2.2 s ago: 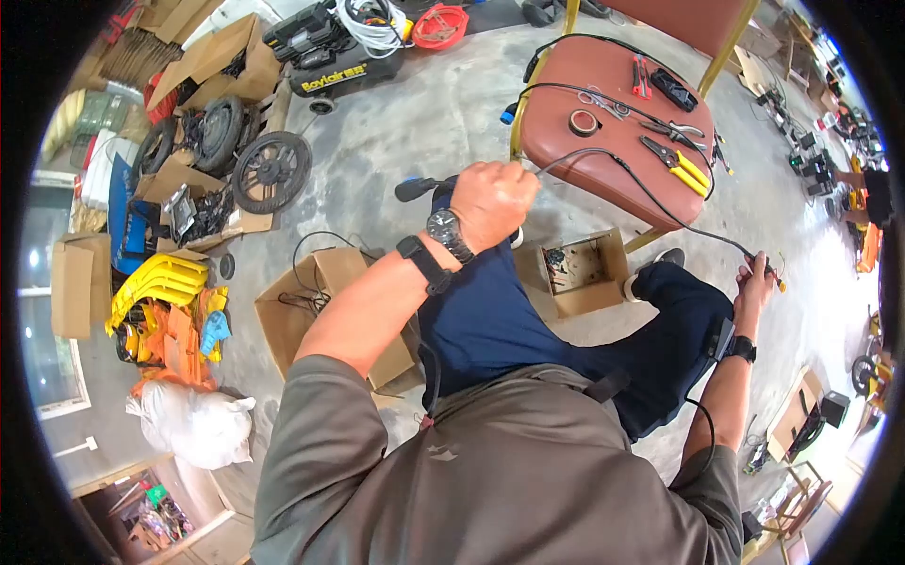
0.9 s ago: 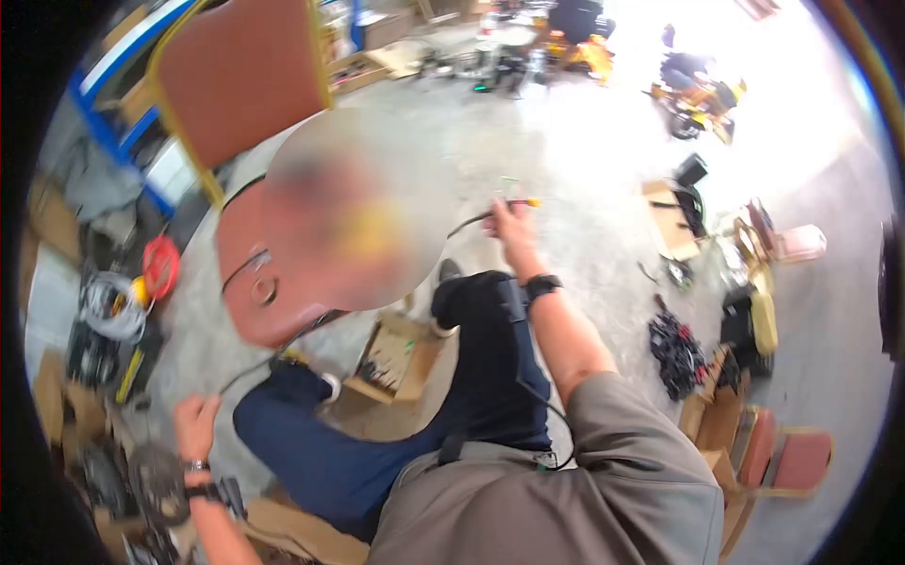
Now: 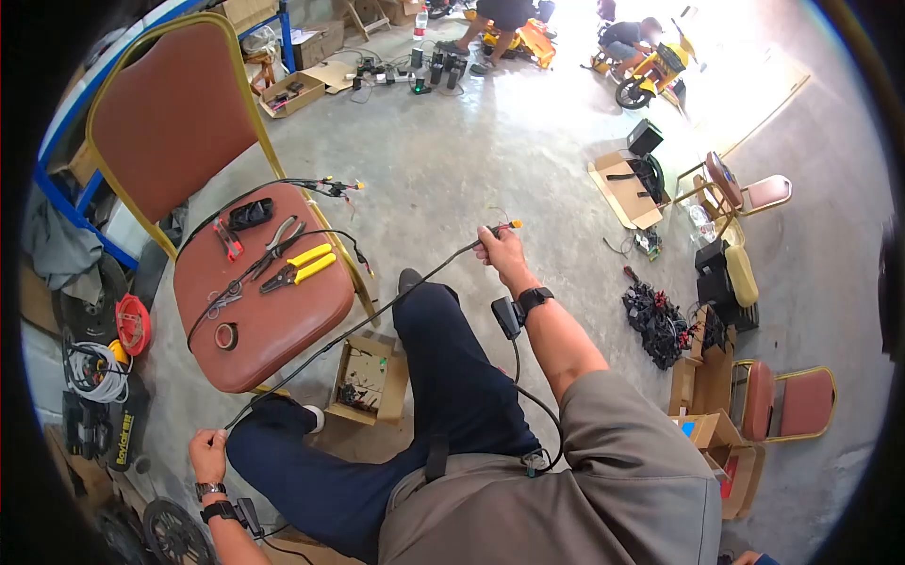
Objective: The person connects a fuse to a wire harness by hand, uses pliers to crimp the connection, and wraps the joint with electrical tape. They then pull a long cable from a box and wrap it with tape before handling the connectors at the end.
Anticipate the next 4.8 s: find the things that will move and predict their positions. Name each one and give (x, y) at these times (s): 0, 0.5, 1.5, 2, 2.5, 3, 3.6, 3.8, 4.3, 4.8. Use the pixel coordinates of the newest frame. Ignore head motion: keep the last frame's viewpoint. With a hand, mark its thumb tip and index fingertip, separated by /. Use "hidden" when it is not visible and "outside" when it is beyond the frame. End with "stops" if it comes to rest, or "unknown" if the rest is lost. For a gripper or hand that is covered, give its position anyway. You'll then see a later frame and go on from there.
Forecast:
black cable with yellow and blue connectors: (365, 322) (330, 333) (321, 356) (326, 352) (312, 365) (330, 336) (314, 351) (292, 289) (312, 336) (303, 385)
left hand: (221, 433)/(218, 439) (217, 431)/(212, 434) (237, 460)/(238, 455) (231, 460)/(236, 457) (235, 464)/(235, 457) (225, 438)/(227, 444) (210, 431)/(211, 433) (219, 442)/(216, 439) (331, 526)/(326, 522) (336, 539)/(329, 528)
right hand: (480, 229)/(481, 238) (486, 247)/(480, 250) (487, 282)/(475, 286) (489, 282)/(476, 287) (484, 275)/(472, 284) (485, 234)/(483, 232) (488, 226)/(484, 227) (518, 171)/(513, 166) (427, 213)/(422, 211) (420, 202)/(404, 208)

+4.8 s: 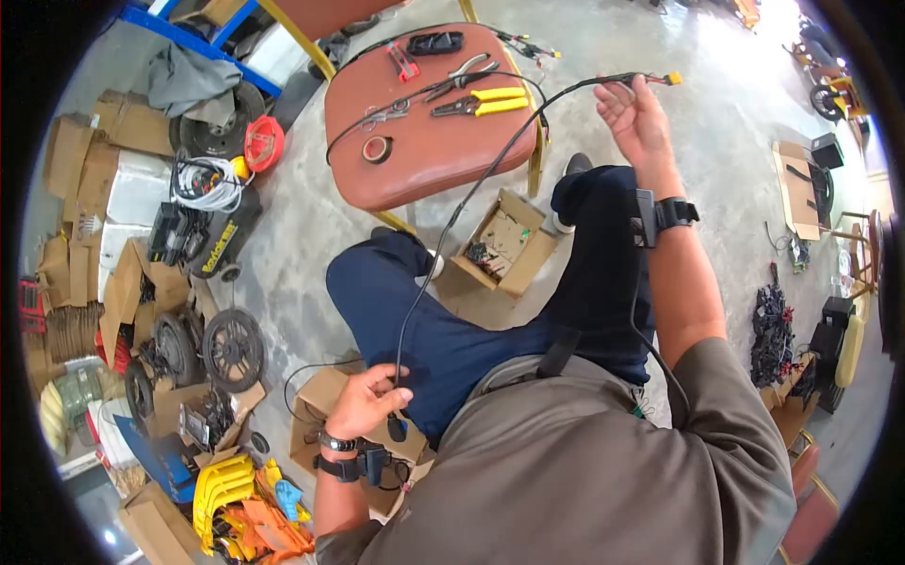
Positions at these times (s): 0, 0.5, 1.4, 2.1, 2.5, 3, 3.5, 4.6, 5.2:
black cable with yellow and blue connectors: (458, 212) (450, 262) (447, 284) (453, 279) (472, 286) (472, 276) (468, 282) (472, 310) (471, 314)
left hand: (408, 393)/(406, 378) (440, 297)/(445, 286) (430, 296)/(448, 285) (453, 294)/(444, 290) (465, 316)/(470, 306) (462, 303)/(472, 313) (464, 308)/(462, 320) (473, 328)/(466, 327) (477, 324)/(464, 324)
right hand: (638, 80)/(620, 78) (670, 48)/(647, 45) (532, 139)/(523, 145) (531, 142)/(530, 150) (531, 146)/(532, 156) (526, 147)/(529, 157) (536, 145)/(529, 151) (490, 310)/(484, 298) (491, 313)/(485, 302)

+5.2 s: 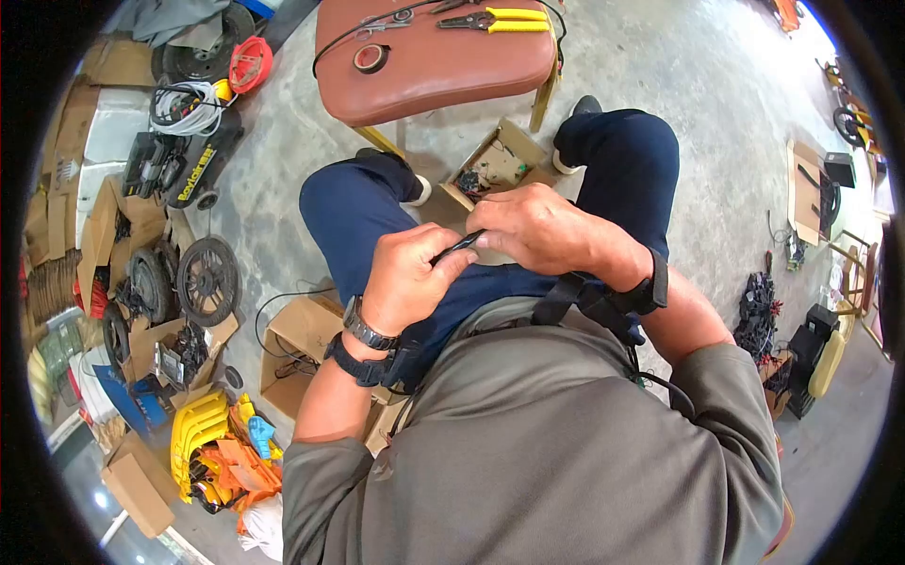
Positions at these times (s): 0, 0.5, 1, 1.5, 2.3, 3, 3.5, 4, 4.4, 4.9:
black cable with yellow and blue connectors: (464, 243) (464, 238) (449, 216) (420, 214) (348, 230) (356, 209) (391, 214) (396, 225) (399, 221) (412, 217)
left hand: (470, 256)/(455, 254) (451, 251)/(444, 251) (442, 224)/(429, 230) (427, 230)/(411, 238) (318, 280)/(312, 289) (343, 249)/(324, 216) (391, 275)/(384, 242) (390, 277)/(385, 252) (395, 272)/(389, 245) (391, 251)/(397, 235)
right hand: (488, 244)/(482, 231) (482, 242)/(481, 232) (467, 220)/(468, 216) (465, 203)/(473, 200) (493, 155)/(480, 129) (461, 225)/(437, 188) (445, 315)/(397, 288) (443, 329)/(409, 308) (447, 324)/(420, 303) (453, 323)/(432, 306)

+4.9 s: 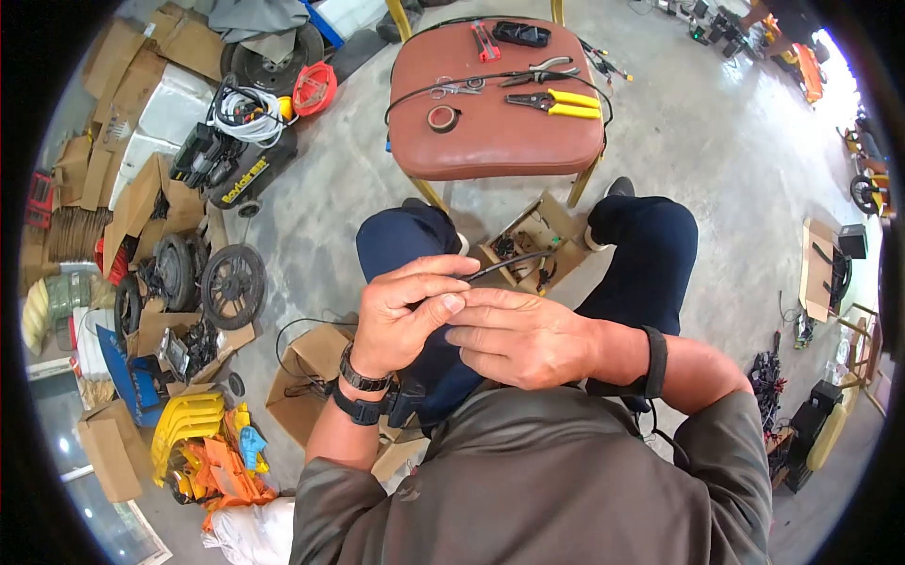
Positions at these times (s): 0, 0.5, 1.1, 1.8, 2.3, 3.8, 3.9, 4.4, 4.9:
black cable with yellow and blue connectors: (478, 274) (450, 259) (486, 150) (525, 96) (507, 36) outside outside (478, 12) (482, 19)
left hand: (458, 299)/(463, 287) (386, 285)/(384, 270) (338, 277)/(338, 278) (307, 209)/(303, 214) (290, 134)/(281, 149) (335, 47)/(333, 54) (338, 48)/(338, 53) (358, 67)/(358, 69) (368, 76)/(368, 80)
right hand: (496, 368)/(481, 350) (520, 269)/(524, 265) (589, 122)/(588, 108) (705, 92)/(710, 95) (688, 72)/(696, 81) outside/(616, 2) (611, 3)/(611, 6) (594, 24)/(593, 26) (591, 32)/(593, 34)

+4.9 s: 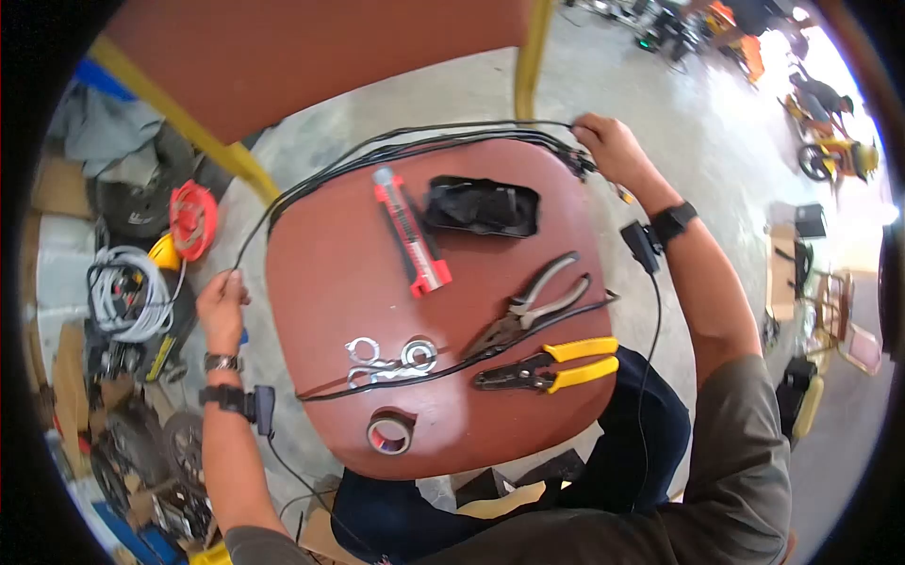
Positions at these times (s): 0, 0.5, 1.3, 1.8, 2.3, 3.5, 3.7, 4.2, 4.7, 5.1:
black cable with yellow and blue connectors: (389, 134) (403, 126) (426, 139) (431, 141) (459, 132) hidden hidden hidden hidden hidden
left hand: (238, 274)/(241, 274) (239, 263)/(240, 263) (257, 373)/(255, 368) (246, 437)/(245, 424) (358, 488)/(352, 473) (283, 531)/(268, 509) (286, 528)/(278, 522) outside outside outside
right hand: (578, 131)/(576, 128) (595, 107)/(590, 99) (578, 162)/(581, 152) (623, 156)/(615, 151) (604, 157)/(592, 157) outside outside outside outside outside

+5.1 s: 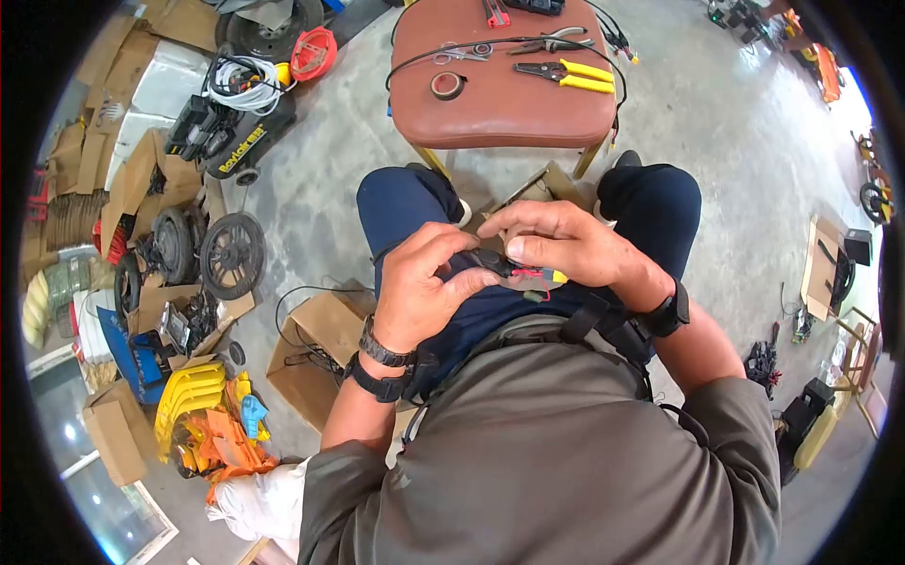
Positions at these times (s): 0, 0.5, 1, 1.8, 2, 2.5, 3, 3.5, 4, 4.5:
black cable with yellow and blue connectors: (484, 260) (479, 254) (473, 236) (460, 234) (462, 240) (469, 229) (476, 233) (412, 231) (404, 145) (466, 33)
left hand: (491, 280)/(473, 244) (495, 266)/(477, 234) (465, 219)/(465, 201) (430, 213)/(445, 205) (433, 222)/(447, 210) (449, 233)/(459, 216) (471, 240)/(475, 226) (401, 242)/(394, 235) (286, 234)/(279, 233) (285, 134)/(279, 134)
right hand: (512, 247)/(485, 238) (508, 253)/(493, 240) (483, 211)/(470, 223) (491, 213)/(472, 227) (491, 218)/(471, 230) (497, 204)/(477, 220) (487, 213)/(482, 231) (523, 178)/(497, 197) (752, 70)/(724, 59) (748, 57)/(735, 61)

